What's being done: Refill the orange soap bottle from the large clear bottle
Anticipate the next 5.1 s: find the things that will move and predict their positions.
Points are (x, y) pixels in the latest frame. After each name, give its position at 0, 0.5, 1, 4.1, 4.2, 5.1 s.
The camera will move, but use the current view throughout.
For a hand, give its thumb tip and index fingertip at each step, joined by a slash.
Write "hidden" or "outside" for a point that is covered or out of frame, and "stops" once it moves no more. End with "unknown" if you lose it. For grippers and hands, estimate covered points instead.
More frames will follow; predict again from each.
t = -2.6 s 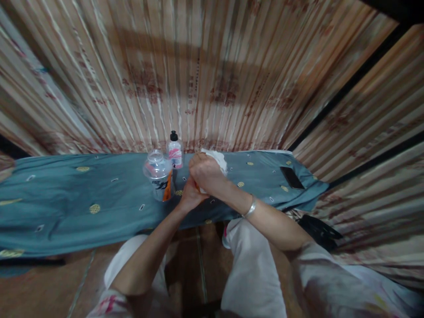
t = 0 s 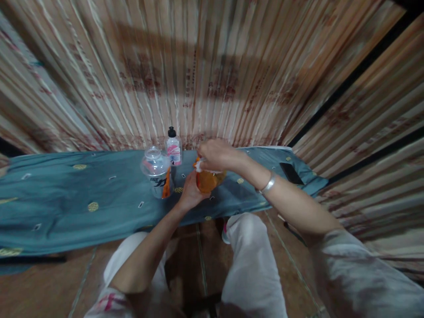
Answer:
orange soap bottle: hidden (207, 168) (196, 162) hidden (199, 172) (202, 178)
orange pump head with tube: hidden hidden hidden (274, 126) (291, 125) (264, 101)
crumpled white tissue: (199, 165) (220, 168) (208, 190) (212, 191) stops
right hand: (201, 162)/(201, 159) (207, 163)/(208, 164) (208, 182)/(204, 182) (264, 125)/(265, 121) (284, 120)/(280, 120) (255, 101)/(248, 104)

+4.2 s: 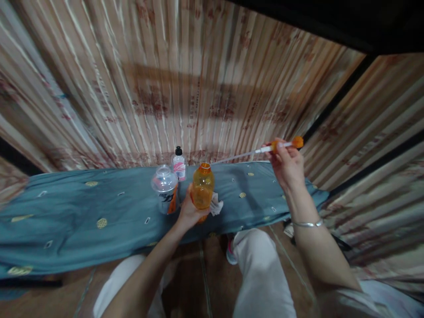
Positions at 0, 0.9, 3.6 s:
orange pump head with tube: (284, 145) (258, 130) (202, 159)
left hand: (209, 209)/(196, 184) (210, 214)/(201, 187) (208, 199)/(188, 177)
right hand: (277, 142)/(274, 140) (251, 131)/(245, 130) (195, 169)/(192, 166)

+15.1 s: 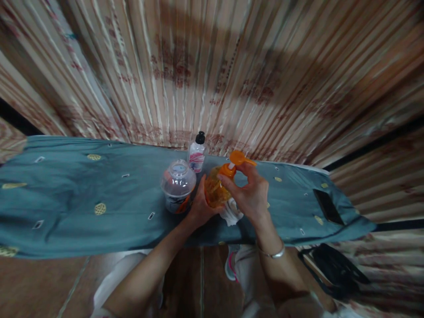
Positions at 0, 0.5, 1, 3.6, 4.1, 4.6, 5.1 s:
orange soap bottle: (216, 188) (215, 187) (216, 187) hidden (248, 157) (255, 157) (259, 158)
orange pump head with tube: (233, 163) (237, 161) (239, 161) hidden (265, 130) (274, 130) (278, 130)

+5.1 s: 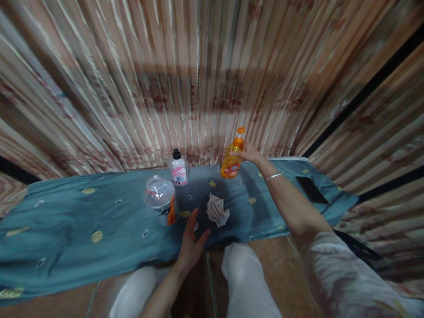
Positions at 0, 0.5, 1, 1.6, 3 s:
small clear bottle with pink label and black cap: (178, 169) (178, 169) (178, 169) (192, 173) (201, 207)
left hand: (207, 229)/(197, 210) (210, 226)/(201, 205) (208, 218)/(199, 198) (207, 218)/(190, 196) (210, 224)/(194, 202)
right hand: (228, 155)/(232, 147) (231, 162)/(248, 153) (184, 172)/(195, 153) (193, 158)/(198, 158) (192, 202)/(199, 195)

